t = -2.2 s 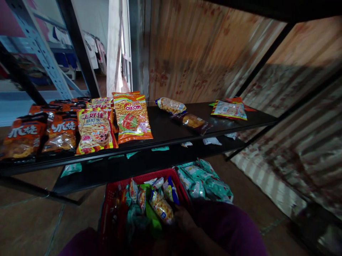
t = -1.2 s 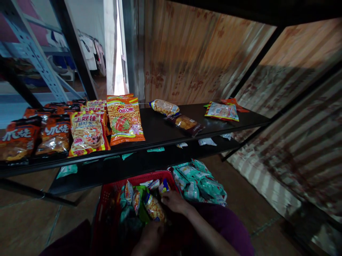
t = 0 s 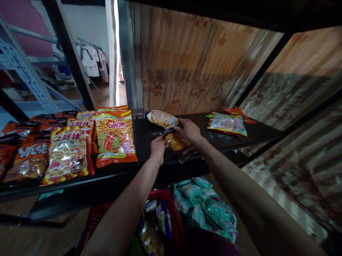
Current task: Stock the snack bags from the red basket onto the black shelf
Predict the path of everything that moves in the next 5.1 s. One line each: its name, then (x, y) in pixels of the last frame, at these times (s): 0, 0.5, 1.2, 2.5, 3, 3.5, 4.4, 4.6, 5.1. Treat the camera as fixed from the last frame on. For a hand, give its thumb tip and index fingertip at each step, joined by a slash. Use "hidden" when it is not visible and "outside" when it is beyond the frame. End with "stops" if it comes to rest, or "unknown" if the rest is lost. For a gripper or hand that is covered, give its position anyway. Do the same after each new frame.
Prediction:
dark brown potato chip bag: (176, 143) (174, 143) (170, 142) (153, 142) (151, 166) (160, 177) (166, 177) (173, 165) (172, 161)
left hand: (165, 141)/(165, 136) (158, 141)/(159, 137) (149, 138)/(153, 135) (159, 150)/(162, 146) (145, 171)/(154, 165) (156, 174)/(155, 168) (151, 157)/(152, 161) (170, 179)/(166, 174) (169, 175)/(164, 172)
right hand: (175, 128)/(177, 121) (173, 128)/(173, 121) (179, 126)/(179, 125) (164, 162)/(156, 146) (170, 185)/(169, 165) (174, 193)/(168, 179) (178, 201)/(174, 191) (184, 191)/(180, 182) (186, 185)/(181, 176)

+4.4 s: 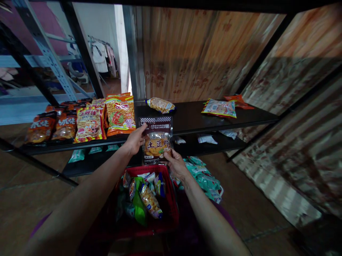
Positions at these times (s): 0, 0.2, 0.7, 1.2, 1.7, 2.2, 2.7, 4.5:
dark brown potato chip bag: (157, 141) (164, 132) (163, 129) (157, 116) (155, 112) (157, 109) (168, 104) (183, 110)
yellow and red striped shrimp stick bag: (220, 108) (220, 108) (220, 108) (220, 108) (220, 108) (220, 108) (220, 108) (222, 96)
left hand: (146, 124)/(147, 129) (158, 138)/(156, 138) (158, 137)/(156, 137) (152, 121)/(151, 122) (151, 119)/(150, 118) (152, 117)/(151, 116) (161, 118)/(161, 116) (159, 115)/(160, 114)
right hand: (164, 153)/(163, 150) (168, 148)/(168, 145) (170, 144)/(169, 141) (170, 112)/(171, 105) (164, 111)/(163, 103) (172, 100)/(166, 106) (175, 109)/(176, 108) (225, 105)/(230, 105)

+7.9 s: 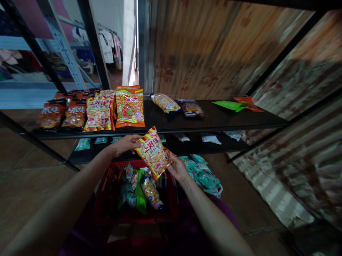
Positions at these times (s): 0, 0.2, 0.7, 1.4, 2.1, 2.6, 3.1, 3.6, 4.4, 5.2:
yellow and red striped shrimp stick bag: (154, 153) (157, 151) (150, 151) (148, 156) (143, 158) (141, 164) (141, 167) (152, 169) (151, 166) (143, 163)
left hand: (145, 146)/(146, 141) (147, 142)/(148, 140) (143, 144)/(144, 146) (141, 146)/(142, 149) (134, 148)/(136, 152) (130, 155)/(132, 158) (132, 158)/(134, 160) (144, 161)/(146, 162) (143, 176)/(142, 175) (140, 171)/(139, 168)
right hand: (168, 153)/(165, 151) (171, 154)/(168, 152) (166, 155)/(164, 154) (160, 158)/(159, 156) (155, 164)/(153, 162) (153, 167)/(154, 169) (154, 164)/(151, 159) (157, 158)/(156, 159) (155, 165)/(154, 161) (151, 168)/(150, 162)

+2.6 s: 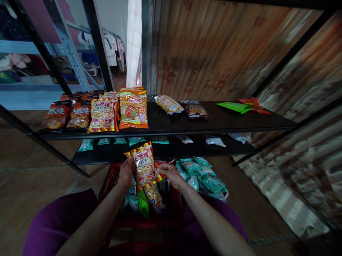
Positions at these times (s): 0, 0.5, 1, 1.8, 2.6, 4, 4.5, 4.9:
yellow and red striped shrimp stick bag: (144, 165) (144, 169) (155, 171) (154, 167) (147, 165) (144, 170) (147, 174) (146, 173)
left hand: (133, 156)/(135, 159) (135, 159)/(137, 162) (148, 162)/(149, 163) (146, 177)/(145, 177) (143, 173)/(142, 169) (131, 162)/(133, 162) (132, 161)/(131, 160) (131, 160)/(130, 160)
right hand: (156, 168)/(158, 170) (158, 166)/(155, 161) (160, 159)/(159, 161) (159, 167)/(158, 162) (155, 169)/(153, 163) (153, 176)/(150, 167) (157, 178)/(153, 168) (157, 176)/(152, 167)

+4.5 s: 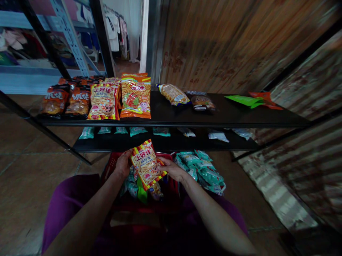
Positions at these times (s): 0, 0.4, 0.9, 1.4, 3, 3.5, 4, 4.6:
yellow and red striped shrimp stick bag: (148, 164) (147, 164) (149, 159) (149, 163) (152, 163) (151, 165) (155, 163) (156, 162)
left hand: (133, 151)/(132, 150) (132, 150)/(131, 150) (137, 160)/(141, 160) (146, 175)/(144, 169) unknown
right hand: (158, 169)/(154, 159) (158, 168)/(154, 158) (160, 164)/(157, 156) (162, 156)/(159, 155) (165, 151)/(163, 152) (162, 151)/(160, 153) (161, 157)/(160, 154) (161, 154)/(159, 153)

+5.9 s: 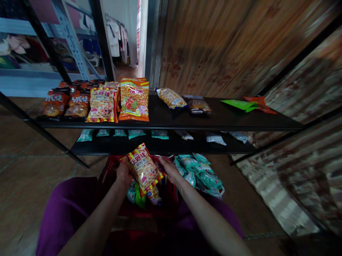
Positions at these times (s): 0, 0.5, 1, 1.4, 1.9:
yellow and red striped shrimp stick bag: (143, 168) (136, 158) (137, 160) (136, 162) (139, 163)
right hand: (159, 157)/(157, 159) (144, 177)/(144, 180) (146, 178)/(148, 181) (150, 166)/(149, 167) (155, 163)/(155, 163)

